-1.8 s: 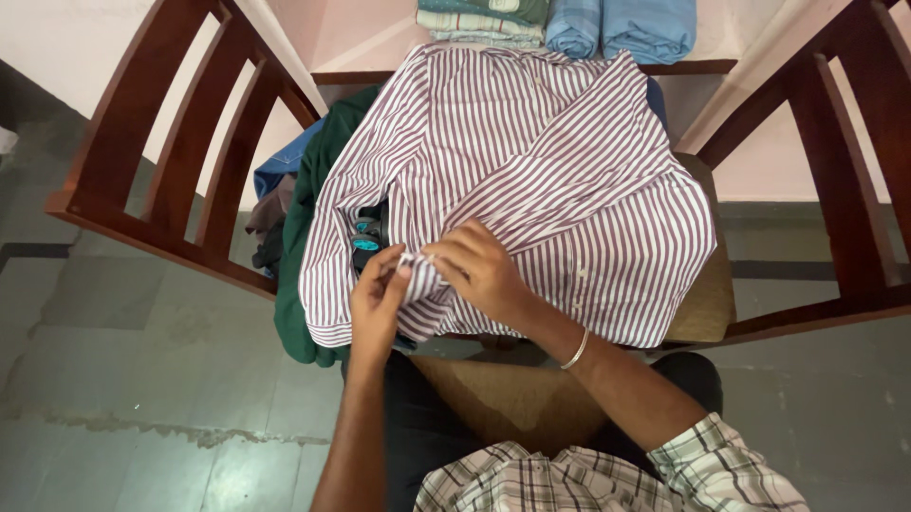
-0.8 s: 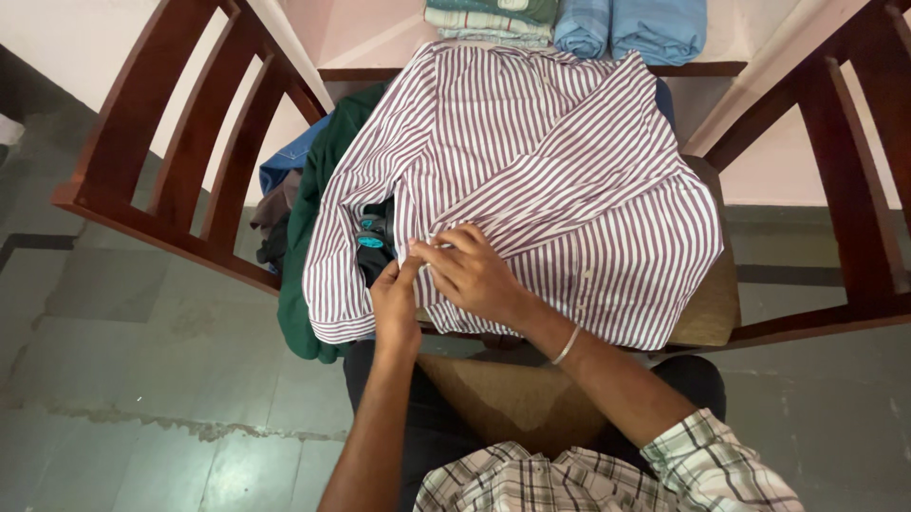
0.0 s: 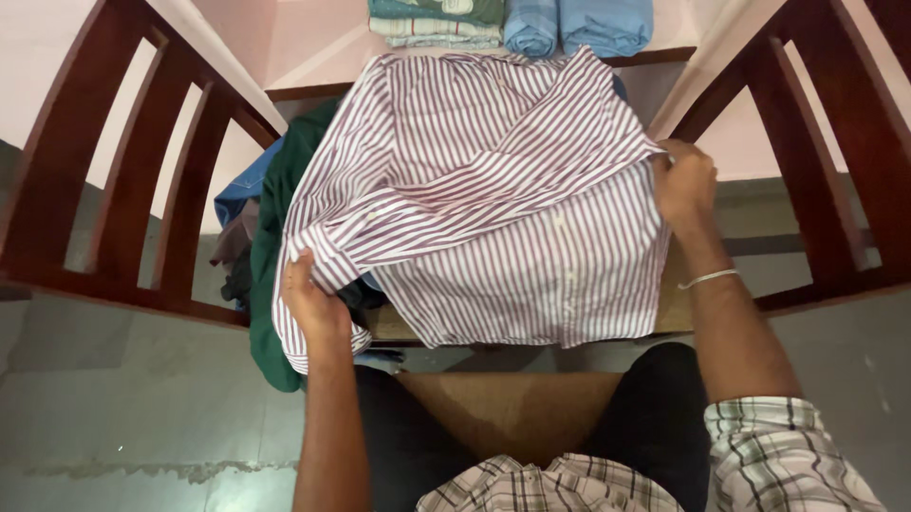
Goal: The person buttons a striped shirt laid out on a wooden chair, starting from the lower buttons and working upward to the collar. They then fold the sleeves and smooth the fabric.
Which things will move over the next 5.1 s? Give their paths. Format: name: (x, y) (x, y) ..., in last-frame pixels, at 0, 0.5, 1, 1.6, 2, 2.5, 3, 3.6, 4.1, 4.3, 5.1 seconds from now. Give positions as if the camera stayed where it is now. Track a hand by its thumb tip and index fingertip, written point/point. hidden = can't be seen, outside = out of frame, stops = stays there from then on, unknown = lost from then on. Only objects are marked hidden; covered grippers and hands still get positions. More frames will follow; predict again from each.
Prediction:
maroon and white striped shirt: (491, 196) (518, 209) (513, 205) (501, 197) (506, 187) (503, 199) (492, 212) (494, 195) stops
left hand: (311, 255)/(314, 246) (381, 316)/(392, 308) (348, 277)/(340, 281) (397, 105)/(393, 95) (400, 81)/(392, 64) (351, 242)/(340, 217) (338, 252)/(338, 246) (331, 243)/(332, 236) (341, 240)/(335, 229) (352, 247)/(340, 234) (365, 253)/(352, 246)
right hand: (662, 154)/(661, 144) (643, 127)/(640, 109) (615, 90)/(642, 57) (624, 83)/(634, 64) (611, 79)/(643, 52) (469, 255)/(467, 225) (398, 257)/(397, 233) (404, 228)/(400, 208) (367, 236)/(353, 223) (364, 248)/(357, 236) (367, 224)/(361, 217)

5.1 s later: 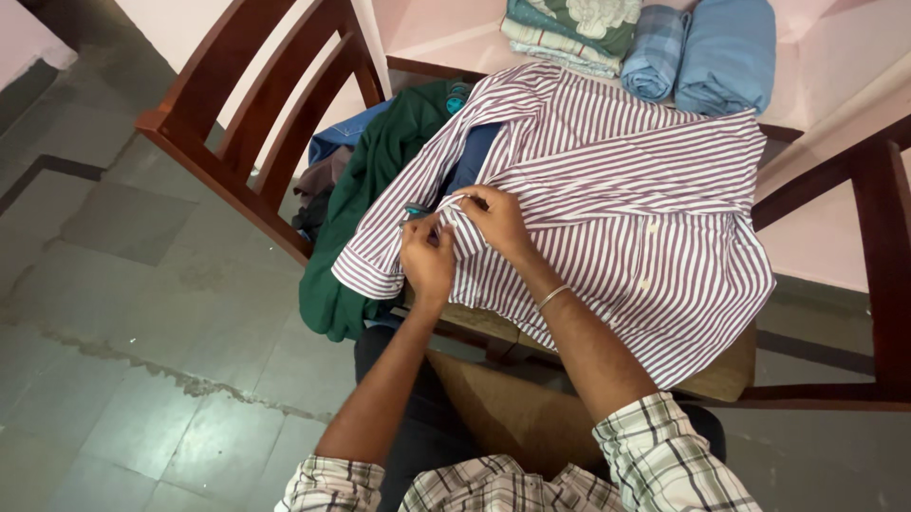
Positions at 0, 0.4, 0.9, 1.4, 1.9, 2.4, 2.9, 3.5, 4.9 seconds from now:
left hand: (448, 228)/(437, 218) (449, 220)/(440, 214) (446, 214)/(444, 217) (447, 221)/(451, 220) (449, 215)/(453, 218) (451, 209)/(451, 219) (452, 211)/(448, 221) (457, 220)/(452, 227) (451, 212)/(451, 224)
right hand: (460, 201)/(455, 193) (459, 204)/(454, 185) (456, 211)/(452, 200) (453, 220)/(451, 205) (456, 210)/(456, 199) (465, 206)/(462, 197) stops

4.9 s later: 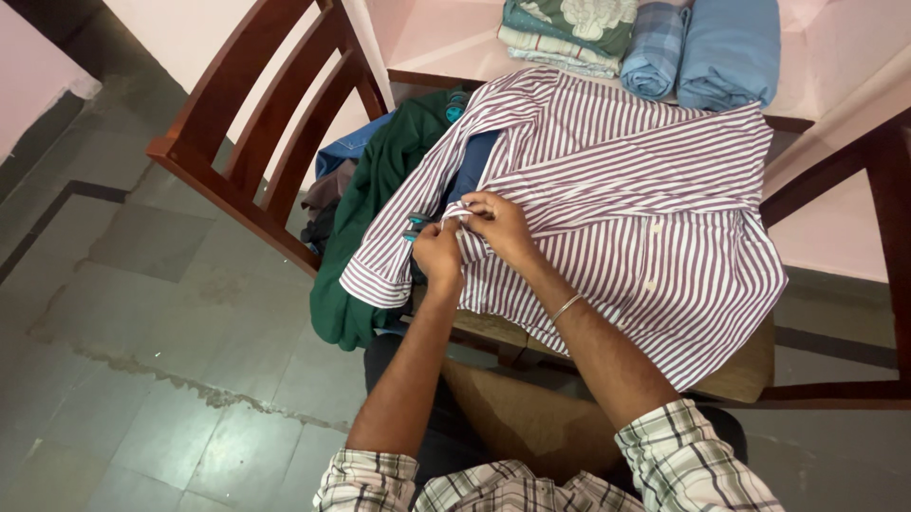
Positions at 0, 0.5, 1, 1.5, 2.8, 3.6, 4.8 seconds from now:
left hand: (452, 219)/(453, 230) (453, 222)/(454, 226) (450, 222)/(450, 225) (448, 224)/(452, 231) (449, 219)/(444, 216) (457, 219)/(462, 207) (454, 223)/(452, 221)
right hand: (465, 217)/(464, 199) (463, 216)/(461, 202) (462, 220)/(460, 206) (476, 203)/(461, 204) (455, 224)/(458, 211) (462, 232)/(469, 204) (469, 225)/(471, 217)

